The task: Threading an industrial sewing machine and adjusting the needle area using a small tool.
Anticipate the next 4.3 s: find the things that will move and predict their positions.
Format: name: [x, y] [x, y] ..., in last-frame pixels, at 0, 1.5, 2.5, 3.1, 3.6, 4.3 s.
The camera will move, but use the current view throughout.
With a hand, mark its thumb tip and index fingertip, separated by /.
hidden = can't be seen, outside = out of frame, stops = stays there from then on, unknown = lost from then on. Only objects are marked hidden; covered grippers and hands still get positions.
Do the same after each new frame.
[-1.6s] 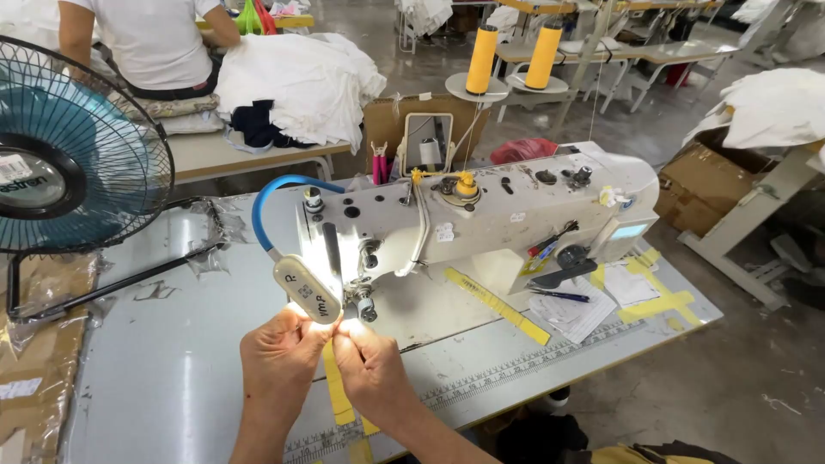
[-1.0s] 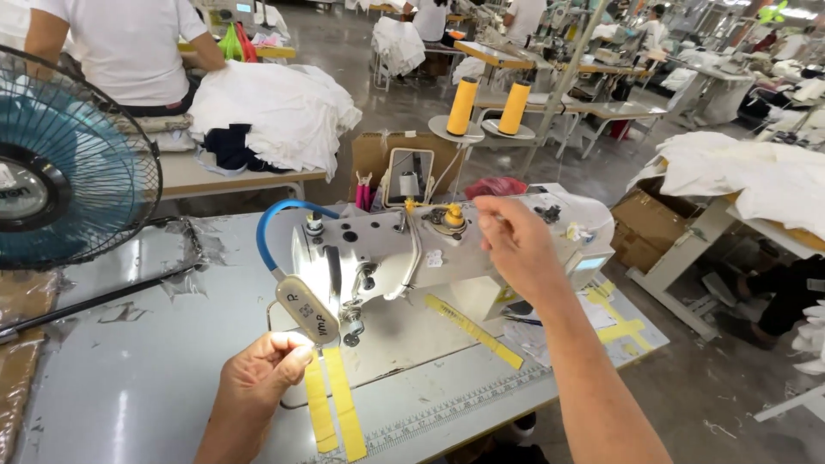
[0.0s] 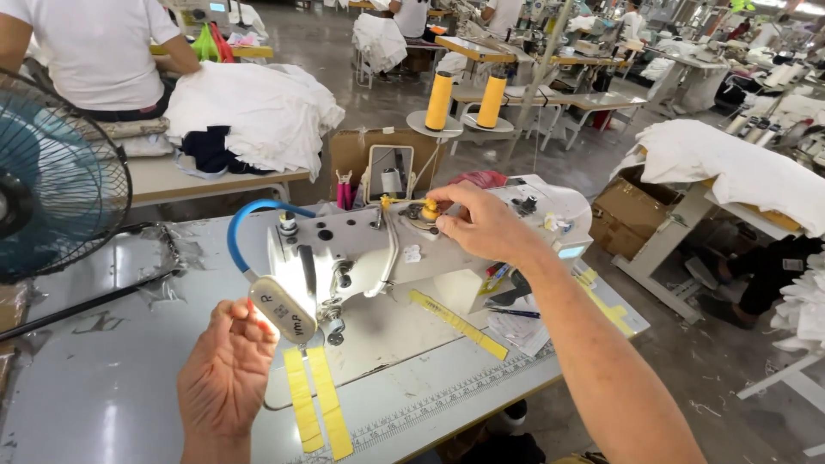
left hand: [224, 317]/[230, 314] [245, 307]/[245, 303] [252, 310]/[253, 307] [254, 311]/[255, 308] [249, 304]/[248, 306] [244, 305]/[242, 305]
right hand: [439, 221]/[425, 202] [432, 175]/[426, 182] [424, 222]/[443, 217] [422, 222]/[439, 217] [449, 212]/[424, 200] [416, 219]/[424, 221]

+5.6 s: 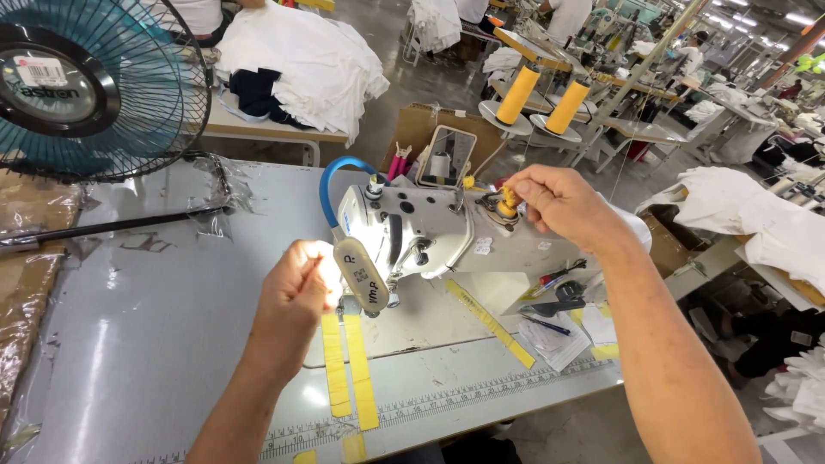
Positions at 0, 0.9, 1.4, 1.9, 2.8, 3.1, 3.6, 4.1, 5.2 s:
tangled yellow thread: [500, 191] [496, 195] [483, 183] [491, 185] [511, 189] [494, 186] [504, 204] [499, 191] [502, 167]
left hand: [327, 274]/[338, 271] [318, 312]/[308, 322] [329, 310]/[317, 327] [334, 298]/[315, 317] [311, 297]/[314, 312] [322, 305]/[318, 323] [324, 305]/[313, 321] [331, 300]/[312, 315] [329, 318]/[319, 328]
right hand: [521, 184]/[509, 198] [510, 215]/[507, 210] [495, 186]/[496, 193] [504, 176]/[515, 187] [520, 169]/[512, 159] [503, 191]/[502, 210] [526, 223]/[514, 217] [509, 200]/[493, 204] [519, 159]/[511, 166]

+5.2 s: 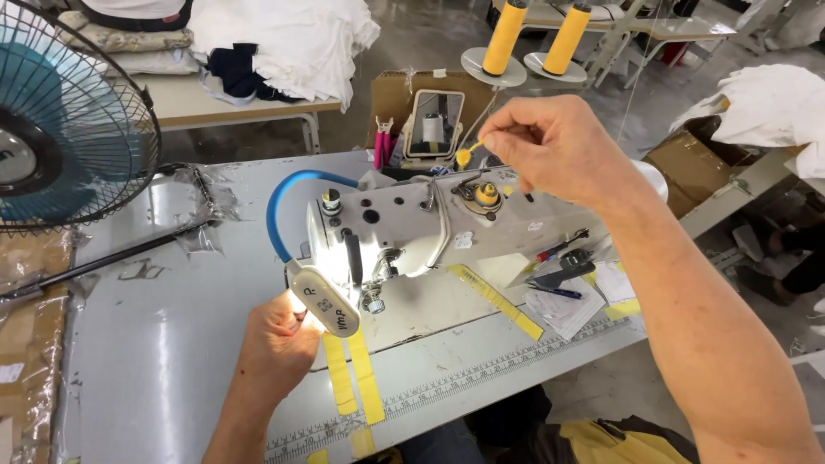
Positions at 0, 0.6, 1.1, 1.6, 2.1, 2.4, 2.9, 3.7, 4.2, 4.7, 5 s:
tangled yellow thread: [469, 153] [474, 191] [468, 190] [468, 190] [477, 190] [483, 191] [501, 184] [469, 188] [460, 189] [464, 188] [467, 189]
right hand: [487, 142]/[480, 150] [493, 203]/[482, 193] [505, 204]/[507, 199] [506, 204]/[509, 196] [505, 207]/[485, 196] [502, 196]/[482, 188] [517, 166]/[496, 167] [478, 201]/[481, 192] [497, 202]/[495, 202] [498, 203]/[492, 201] [500, 205]/[484, 203]

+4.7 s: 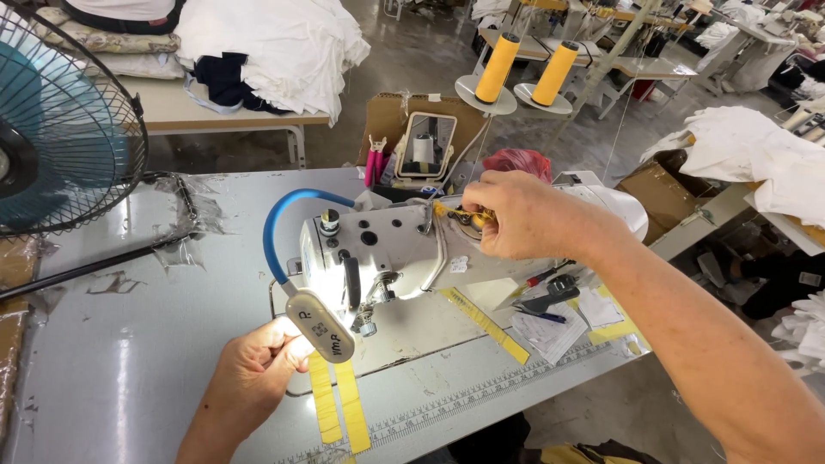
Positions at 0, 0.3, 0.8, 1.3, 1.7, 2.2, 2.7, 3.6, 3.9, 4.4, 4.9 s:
tangled yellow thread: [464, 213] [468, 214] [457, 208] [468, 204] [464, 197] [477, 203] [488, 208] [472, 219] [471, 221] [477, 207] [477, 195]
left hand: [302, 350]/[308, 366] [304, 345]/[301, 369] [290, 349]/[306, 356] [273, 358]/[287, 356] [209, 329]/[213, 327] [209, 292]/[221, 290] [263, 301]/[262, 305] [290, 337]/[302, 364] [302, 357]/[297, 381] [218, 362]/[229, 336] [357, 216]/[371, 184]
right hand: [498, 230]/[492, 227] [499, 232]/[484, 229] [464, 191]/[467, 199] [491, 216]/[499, 225] [479, 179]/[490, 180] [439, 216]/[446, 219] [479, 205]/[484, 230] [463, 215]/[456, 208] [462, 203]/[462, 200] [456, 208]/[457, 207] [471, 204]/[461, 205]

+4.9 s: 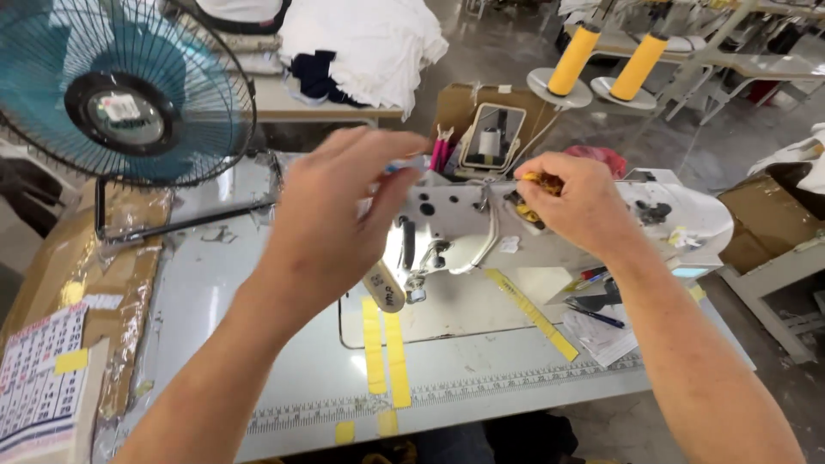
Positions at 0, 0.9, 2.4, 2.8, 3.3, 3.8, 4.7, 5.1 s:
dark thread snips: [597, 316] [597, 316] [597, 316] [605, 320] [618, 326] [635, 333] [560, 157] [526, 189]
left hand: [413, 174]/[428, 148] [508, 176]/[508, 169] [516, 170]/[513, 185] [527, 183]/[524, 181] [508, 167]/[520, 162] [514, 180]/[525, 154] [543, 174]/[536, 176] [530, 147]/[527, 152]
right hand: [526, 186]/[516, 186] [532, 170]/[520, 159] [591, 194]/[590, 160] [611, 335]/[603, 320] [601, 333]/[592, 323] [609, 339]/[601, 325] [543, 162]/[546, 156] [534, 205]/[542, 200]

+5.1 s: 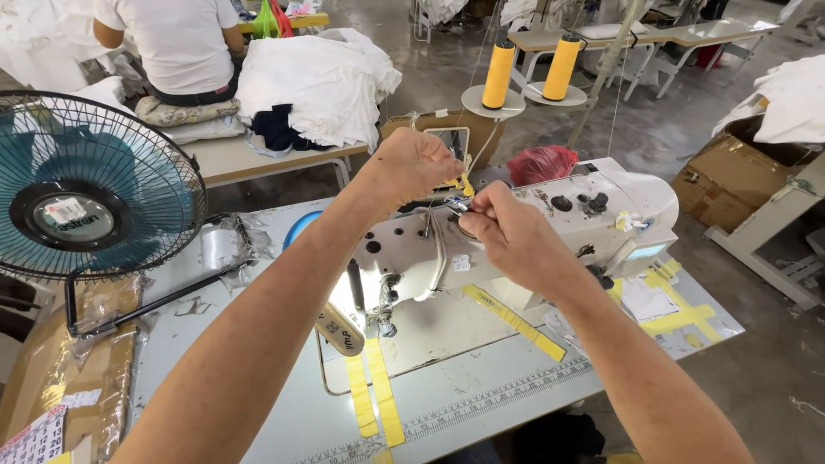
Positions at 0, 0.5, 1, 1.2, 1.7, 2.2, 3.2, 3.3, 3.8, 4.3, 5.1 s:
tangled yellow thread: [465, 183] [455, 187] [471, 184] [485, 192] [521, 244] [530, 291] [513, 319] [516, 296] [513, 283] hidden hidden
dark thread snips: [462, 205] [477, 199] [479, 201] [563, 189] [562, 229] [571, 238] [553, 324] [555, 328] [529, 307] [457, 349] [477, 341]
left hand: [457, 166]/[456, 171] [464, 172]/[462, 177] [464, 156]/[467, 162] [478, 155]/[486, 165] [539, 309]/[535, 308] [516, 399]/[504, 401] [508, 285]/[513, 287] [505, 276]/[506, 278] [498, 280]/[498, 283] [452, 268]/[456, 269] [469, 320]/[460, 329]
right hand: [466, 220]/[476, 213] [451, 199]/[462, 197] [461, 205]/[475, 204] [526, 190]/[526, 197] [529, 227]/[503, 225] [532, 246]/[516, 257] [529, 314]/[509, 285] [535, 316]/[514, 279] [526, 314]/[524, 302] [479, 351]/[469, 350] [466, 315]/[457, 279]

